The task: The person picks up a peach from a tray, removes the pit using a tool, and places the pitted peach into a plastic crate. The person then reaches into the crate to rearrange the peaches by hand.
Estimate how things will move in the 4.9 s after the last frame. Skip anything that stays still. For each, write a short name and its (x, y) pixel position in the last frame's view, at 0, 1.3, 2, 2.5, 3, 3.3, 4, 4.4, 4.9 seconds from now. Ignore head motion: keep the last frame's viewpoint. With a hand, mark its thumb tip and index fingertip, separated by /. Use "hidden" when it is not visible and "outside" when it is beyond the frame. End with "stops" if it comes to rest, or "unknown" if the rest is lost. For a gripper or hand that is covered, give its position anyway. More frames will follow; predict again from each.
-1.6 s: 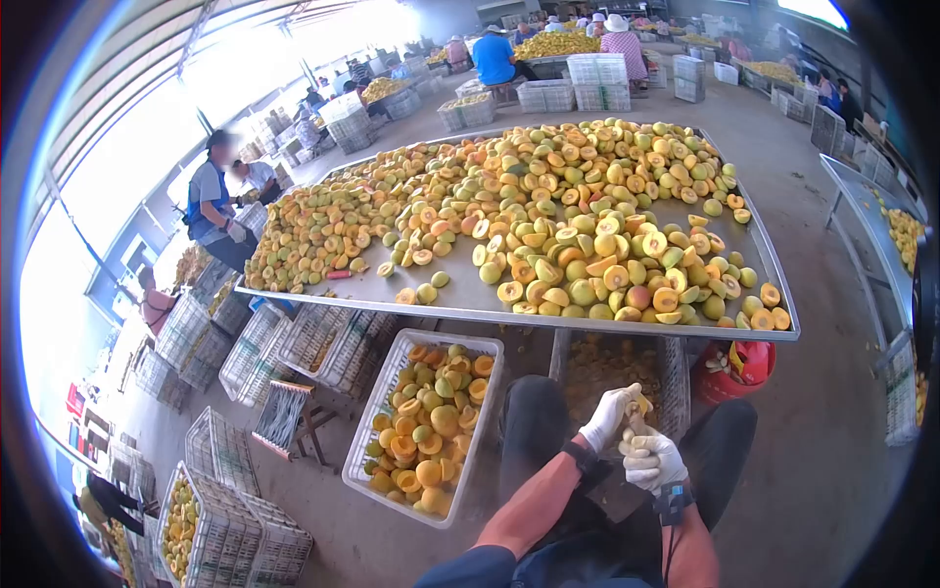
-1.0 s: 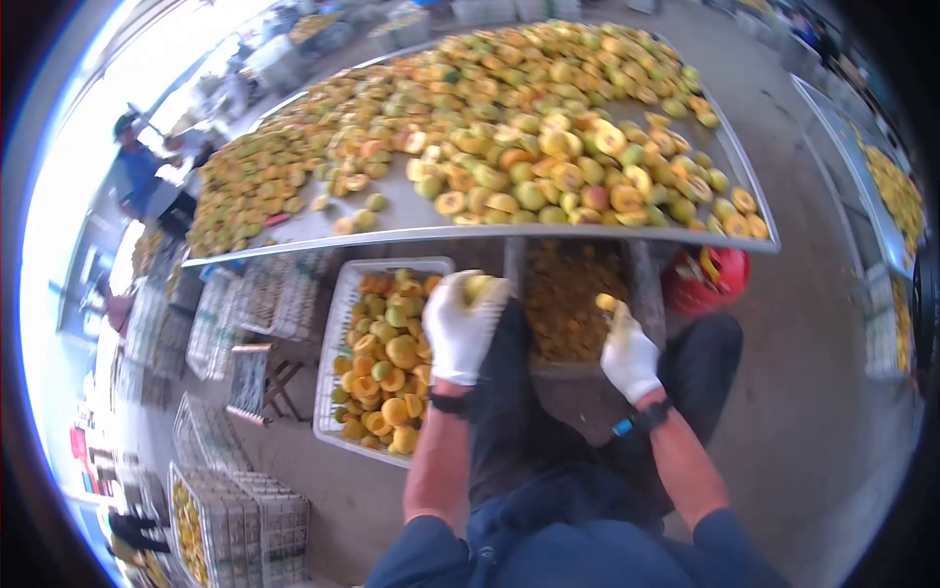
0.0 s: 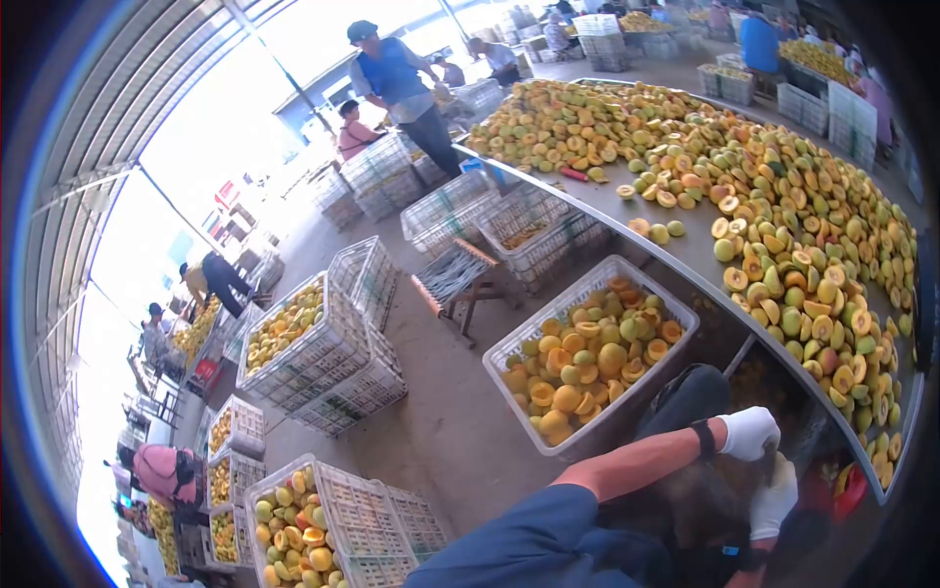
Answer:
metal pitting tool: (770, 459) hidden (755, 484) (751, 484) (756, 480) (774, 471) (773, 453) (770, 450) (736, 461)
yellow peach half: hidden hidden hidden (836, 327) (825, 331) (810, 354) (746, 447) (747, 446) (739, 443)
left hand: (758, 448)/(763, 446) outside (772, 522)/(785, 539) (825, 331)/(826, 315) (820, 340)/(825, 322) (811, 357)/(810, 342) (743, 452)/(760, 441) (750, 424)/(758, 434) (744, 415)/(756, 428)
right hand: (767, 474)/(776, 453) (751, 482)/(751, 468) (751, 496)/(752, 486) (747, 496)/(748, 486) (752, 495)/(754, 484) (766, 482)/(771, 473) (762, 450)/(758, 456) (749, 450)/(751, 447) (728, 477)/(739, 472)

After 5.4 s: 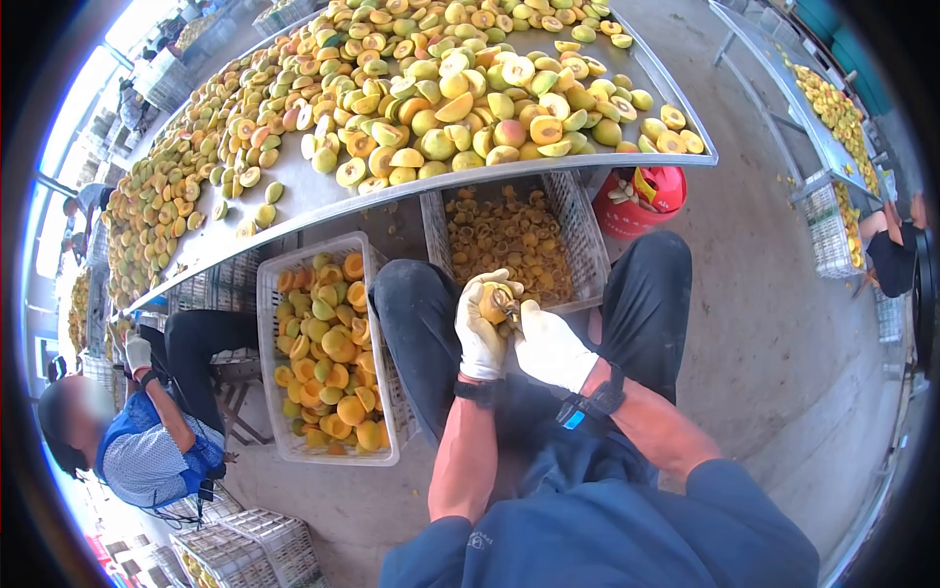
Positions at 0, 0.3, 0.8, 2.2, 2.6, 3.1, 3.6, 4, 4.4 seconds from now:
metal pitting tool: (513, 315) (515, 319) (517, 325) (537, 309) (546, 280) (560, 247) (547, 252) (539, 246) (542, 258)
yellow peach half: (495, 301) (502, 309) (506, 315) (533, 278) (545, 252) (517, 228) (323, 312) (323, 377) hidden
left hand: (473, 282)/(501, 274) (489, 282)/(515, 289) (503, 291)/(520, 300) (522, 260)/(542, 273) (533, 226)/(555, 253) (509, 201)/(520, 216) (338, 300)/(320, 307) (336, 373)/(320, 370) (515, 264)/(521, 229)
right hand: (519, 332)/(520, 321) (521, 342)/(521, 328) (525, 356)/(526, 347) (544, 323)/(538, 327) (561, 294)/(552, 299) (560, 269)/(548, 272) (557, 268)/(552, 241) (547, 261)/(542, 235) (552, 266)/(539, 244)

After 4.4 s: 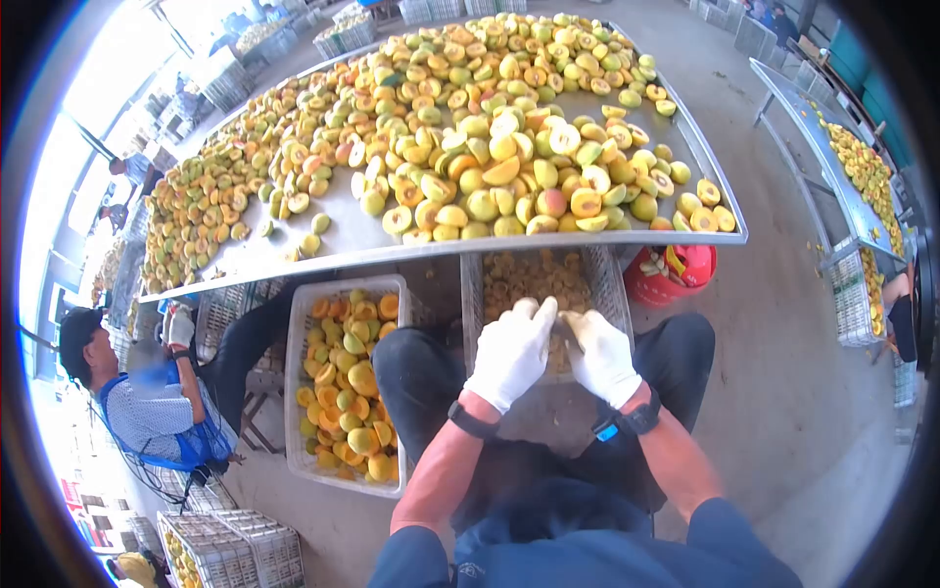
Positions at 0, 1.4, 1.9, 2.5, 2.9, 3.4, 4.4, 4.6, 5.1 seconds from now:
metal pitting tool: (567, 331) (578, 349) (563, 341) (533, 373) (526, 378) (541, 392) (544, 384) (549, 382) (574, 348)
yellow peach half: hidden (487, 186) (511, 332) (518, 357) (513, 363) (533, 374) (541, 360) (551, 357) (557, 318)
left hand: (541, 335)/(551, 303) (512, 209)/(498, 196) (493, 334)/(519, 308) (495, 342)/(529, 336) (492, 351)/(523, 342) (535, 344)/(547, 370) (531, 341)/(550, 348) (539, 337)/(560, 343) (548, 289)/(564, 307)
right hand: (575, 339)/(566, 318) (586, 361)/(582, 355) (568, 364)/(571, 344) (537, 389)/(543, 376) (536, 393)/(536, 388) (546, 412)/(546, 397) (543, 408)/(543, 409) (558, 396)/(550, 402) (581, 361)/(570, 363)

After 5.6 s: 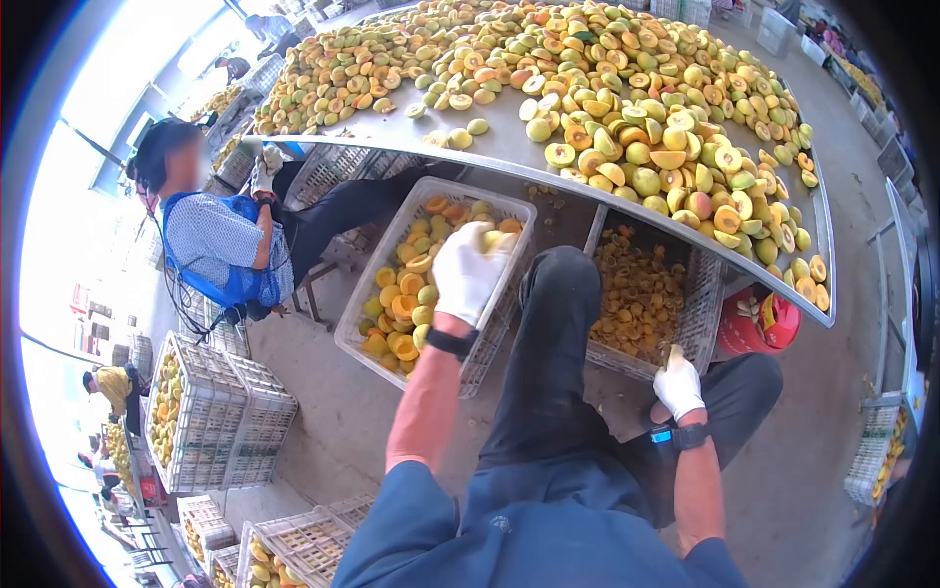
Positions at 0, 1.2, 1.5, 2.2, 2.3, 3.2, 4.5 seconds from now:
metal pitting tool: (668, 357) (645, 365) (654, 341) (631, 353) (628, 353) (632, 360) (646, 373)
yellow peach half: (560, 154) (548, 141) (577, 190) (626, 332) (626, 332) (639, 328) (648, 343)
left hand: (512, 239)/(490, 231) (557, 136)/(547, 131) (572, 178)/(589, 174) (613, 301)/(644, 312) (613, 303)/(643, 313) (632, 316)/(639, 312) (645, 327)/(654, 327)
right hand: (666, 365)/(672, 350) (637, 375)/(645, 367) (648, 361)/(654, 348) (628, 369)/(638, 362) (627, 370)/(635, 362) (622, 382)/(621, 369) (634, 397)/(639, 391)

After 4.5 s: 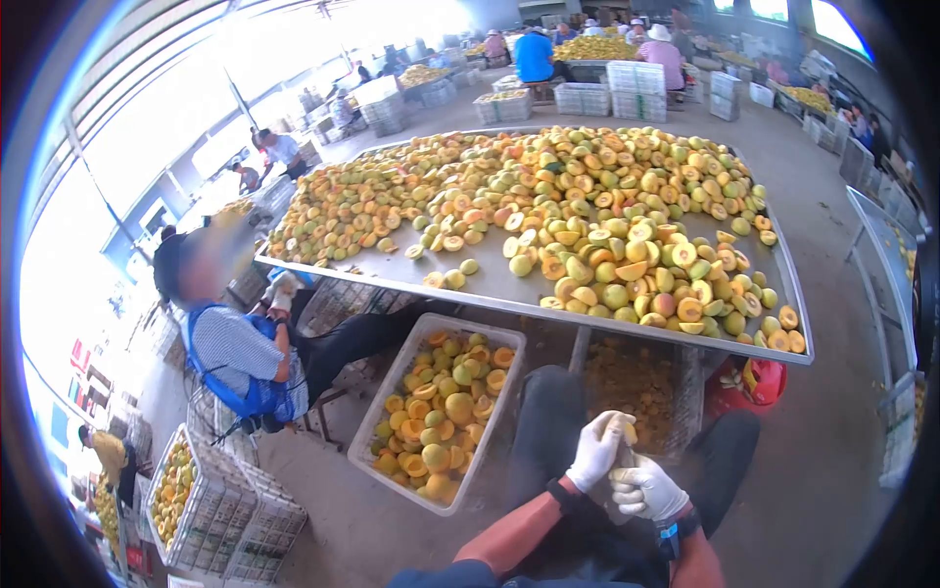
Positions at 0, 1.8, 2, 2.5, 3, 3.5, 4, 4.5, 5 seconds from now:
metal pitting tool: (626, 456) (657, 424) (652, 428) (646, 444) (633, 454) (630, 452) (642, 428) (619, 444) (615, 448)
yellow peach half: (626, 432) (615, 383) (623, 373) (455, 337) hidden hidden hidden hidden hidden
yellow peach half: hidden hidden hidden hidden hidden (589, 269) (597, 384) (615, 429) (615, 432)
left hand: (622, 419)/(631, 418) (627, 388)/(615, 369) (635, 371)/(619, 368) (468, 339)/(449, 335) (581, 256)/(562, 265) (597, 275)/(579, 266) (592, 375)/(612, 378) (606, 404)/(627, 411) (606, 411)/(623, 415)
right hand: (619, 477)/(623, 471) (647, 434)/(651, 428) (650, 443)/(656, 439) (644, 451)/(650, 448) (631, 461)/(638, 456) (627, 461)/(636, 455) (640, 444)/(648, 438) (622, 461)/(629, 454) (616, 464)/(620, 458)

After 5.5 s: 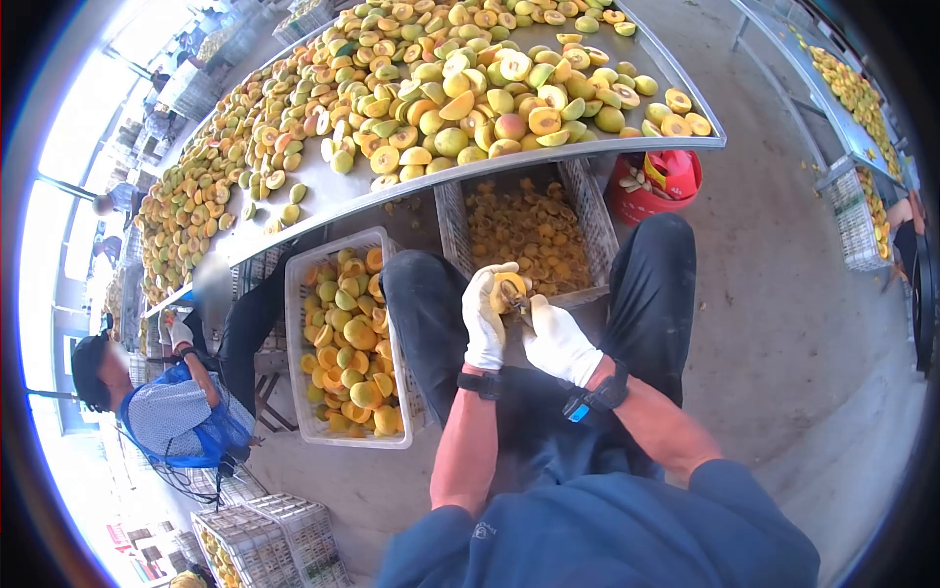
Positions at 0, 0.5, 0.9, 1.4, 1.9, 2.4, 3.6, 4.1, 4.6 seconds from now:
metal pitting tool: (521, 307) (531, 271) (529, 275) (544, 283) (538, 282) (520, 302) (517, 316) (528, 310) (527, 318)
yellow peach half: (507, 291) (503, 283) (519, 289) (534, 293) (486, 285) (499, 288) (505, 291) (517, 279) (521, 286)
left hand: (487, 275)/(511, 268) (506, 280)/(509, 281) (504, 271)/(530, 263) (528, 278)/(547, 280) (457, 268)/(499, 263) (472, 268)/(512, 269) (495, 278)/(517, 282) (509, 270)/(524, 265) (506, 271)/(524, 270)
right hand: (526, 326)/(529, 318) (527, 289)/(527, 265) (529, 289)/(532, 281) (537, 299)/(547, 301) (533, 297)/(545, 277) (525, 315)/(523, 298) (518, 343)/(513, 334) (528, 335)/(527, 330) (527, 343)/(532, 343)

